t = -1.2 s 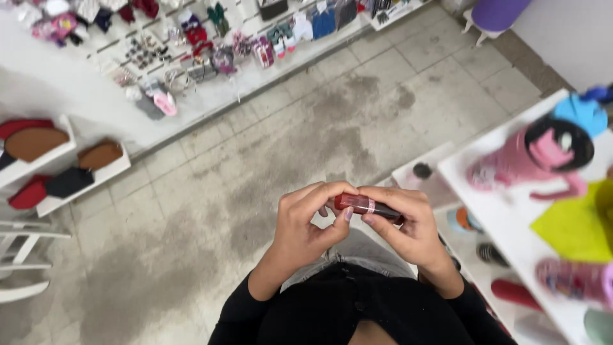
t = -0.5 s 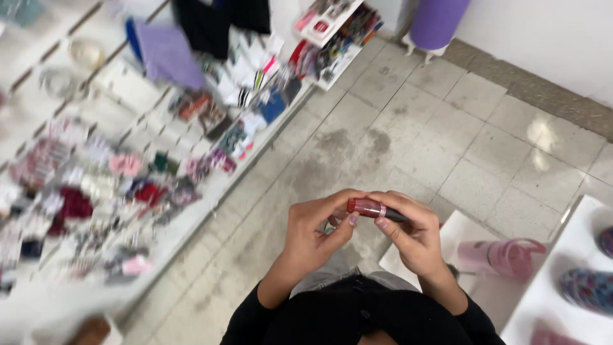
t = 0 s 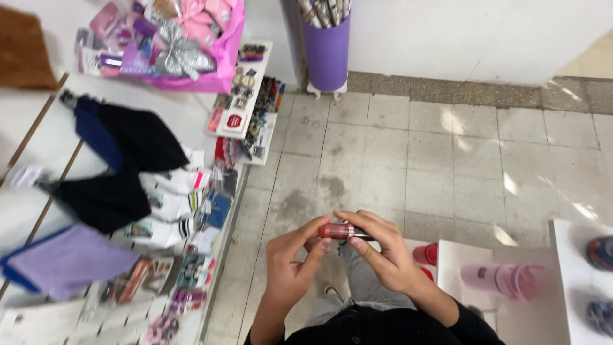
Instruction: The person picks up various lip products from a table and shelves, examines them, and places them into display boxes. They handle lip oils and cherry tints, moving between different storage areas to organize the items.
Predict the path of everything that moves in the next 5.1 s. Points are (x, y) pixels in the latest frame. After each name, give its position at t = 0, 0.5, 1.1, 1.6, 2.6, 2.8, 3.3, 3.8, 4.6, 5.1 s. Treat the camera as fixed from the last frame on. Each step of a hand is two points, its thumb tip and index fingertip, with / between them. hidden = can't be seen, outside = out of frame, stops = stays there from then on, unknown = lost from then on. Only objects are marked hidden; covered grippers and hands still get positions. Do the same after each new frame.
red cherry lip tint tube: (345, 232) (337, 64) outside outside outside outside outside outside stops
left hand: (327, 240)/(326, 216) (324, 63)/(328, 47) outside outside outside outside outside outside outside outside
right hand: (350, 241)/(340, 213) (341, 75)/(332, 56) outside outside outside outside outside outside outside outside

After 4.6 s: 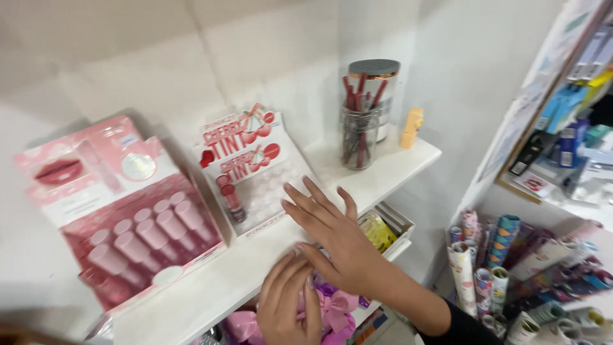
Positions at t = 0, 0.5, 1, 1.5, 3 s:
left hand: (308, 280)/(309, 266) (391, 329)/(396, 313) outside unknown
right hand: (302, 244)/(286, 203) outside/(420, 322) outside unknown

